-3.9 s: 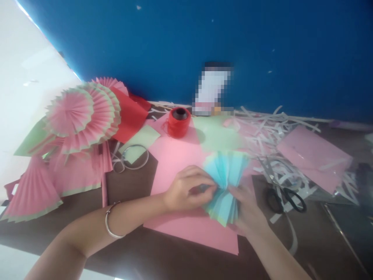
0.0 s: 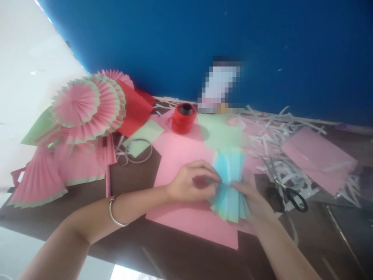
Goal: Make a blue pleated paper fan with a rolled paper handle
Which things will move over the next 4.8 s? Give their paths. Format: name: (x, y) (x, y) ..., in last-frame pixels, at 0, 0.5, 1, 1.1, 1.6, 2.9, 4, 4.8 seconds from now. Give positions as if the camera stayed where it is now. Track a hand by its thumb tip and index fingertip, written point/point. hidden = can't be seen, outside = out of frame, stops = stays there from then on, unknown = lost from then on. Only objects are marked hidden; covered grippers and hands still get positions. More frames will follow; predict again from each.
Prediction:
blue pleated paper fan: (228, 184) (233, 181) (234, 182) (233, 182) (233, 180) (229, 179) (229, 180) (229, 172)
left hand: (217, 187)/(222, 184) (221, 184)/(217, 183) (224, 189)/(216, 187) (224, 188)/(217, 187) (221, 180)/(218, 182) (221, 179)/(213, 184) (222, 179)/(216, 183) (206, 159)/(201, 166)
right hand: (228, 179)/(219, 178) (225, 184)/(227, 190) (225, 188)/(224, 191) (225, 187)/(224, 190) (233, 182)/(229, 182) (224, 183)/(222, 185) (227, 183)/(222, 181) (236, 176)/(227, 169)

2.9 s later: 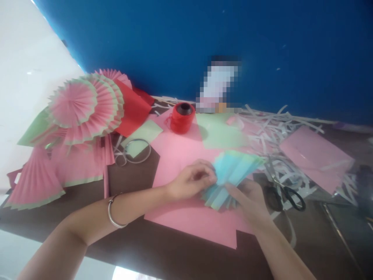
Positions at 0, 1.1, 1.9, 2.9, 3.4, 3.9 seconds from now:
blue pleated paper fan: (227, 179) (227, 180) (227, 171) (204, 183) (202, 180) (197, 179)
left hand: (220, 179)/(211, 183) (220, 179)/(214, 183) (204, 159)/(200, 166) (205, 170)/(204, 174) (185, 163)/(184, 150) (211, 205)/(204, 178)
right hand: (223, 182)/(220, 184) (226, 182)/(221, 181) (234, 176)/(226, 169) (215, 188)/(211, 189) (216, 186)/(211, 183) (219, 207)/(207, 196)

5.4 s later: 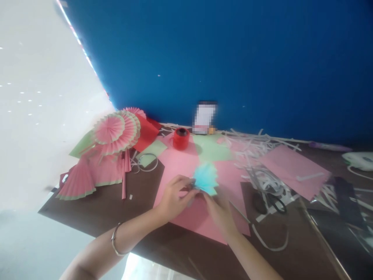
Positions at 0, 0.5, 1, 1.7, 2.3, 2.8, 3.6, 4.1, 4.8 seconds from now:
blue pleated paper fan: (206, 180) (199, 184) (201, 185) (204, 194) (198, 199) (204, 197) (203, 199) (198, 198) (196, 198)
left hand: (196, 190)/(196, 182) (197, 188)/(194, 185) (200, 188)/(200, 182) (204, 184)/(205, 173) (200, 188)/(206, 176) (202, 186)/(209, 168) (209, 184)/(208, 171) (206, 185)/(208, 171) (207, 182)/(207, 170)
right hand: (203, 186)/(199, 186) (203, 198)/(195, 195) (207, 190)/(201, 187) (213, 179)/(207, 181) (209, 178)/(204, 183) (211, 175)/(206, 179) (209, 177)/(210, 178) (209, 178)/(209, 180) (210, 180)/(205, 177)

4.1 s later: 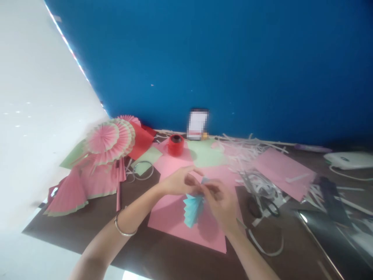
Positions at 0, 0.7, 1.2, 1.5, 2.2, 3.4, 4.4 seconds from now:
blue pleated paper fan: (194, 205) (192, 206) (194, 210) (200, 211) (193, 204) stops
left hand: (202, 192)/(202, 177) (202, 188)/(202, 176) (202, 189)/(202, 179) (198, 184)/(201, 178) (202, 182)/(200, 177) stops

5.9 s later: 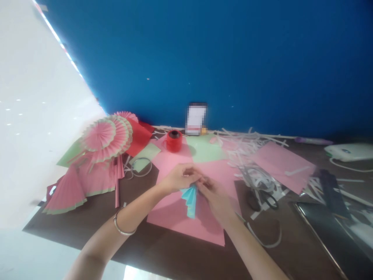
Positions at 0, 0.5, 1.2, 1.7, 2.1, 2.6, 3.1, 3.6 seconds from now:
blue pleated paper fan: (190, 198) (193, 197) (197, 192) (198, 192) (198, 195) (198, 194) (198, 189) (198, 183)
left hand: (201, 177)/(201, 176) (204, 175)/(203, 177) (200, 173)/(200, 173) (199, 170)/(199, 171) (200, 173)/(200, 173) (200, 172)/(200, 173) (198, 168)/(196, 170) (198, 168)/(198, 169)
right hand: (197, 181)/(195, 182) (201, 182)/(205, 182) (206, 179)/(207, 180) (206, 178)/(204, 176) (201, 180)/(201, 181) (203, 179)/(204, 183) (205, 178)/(204, 181) (208, 178)/(207, 180)

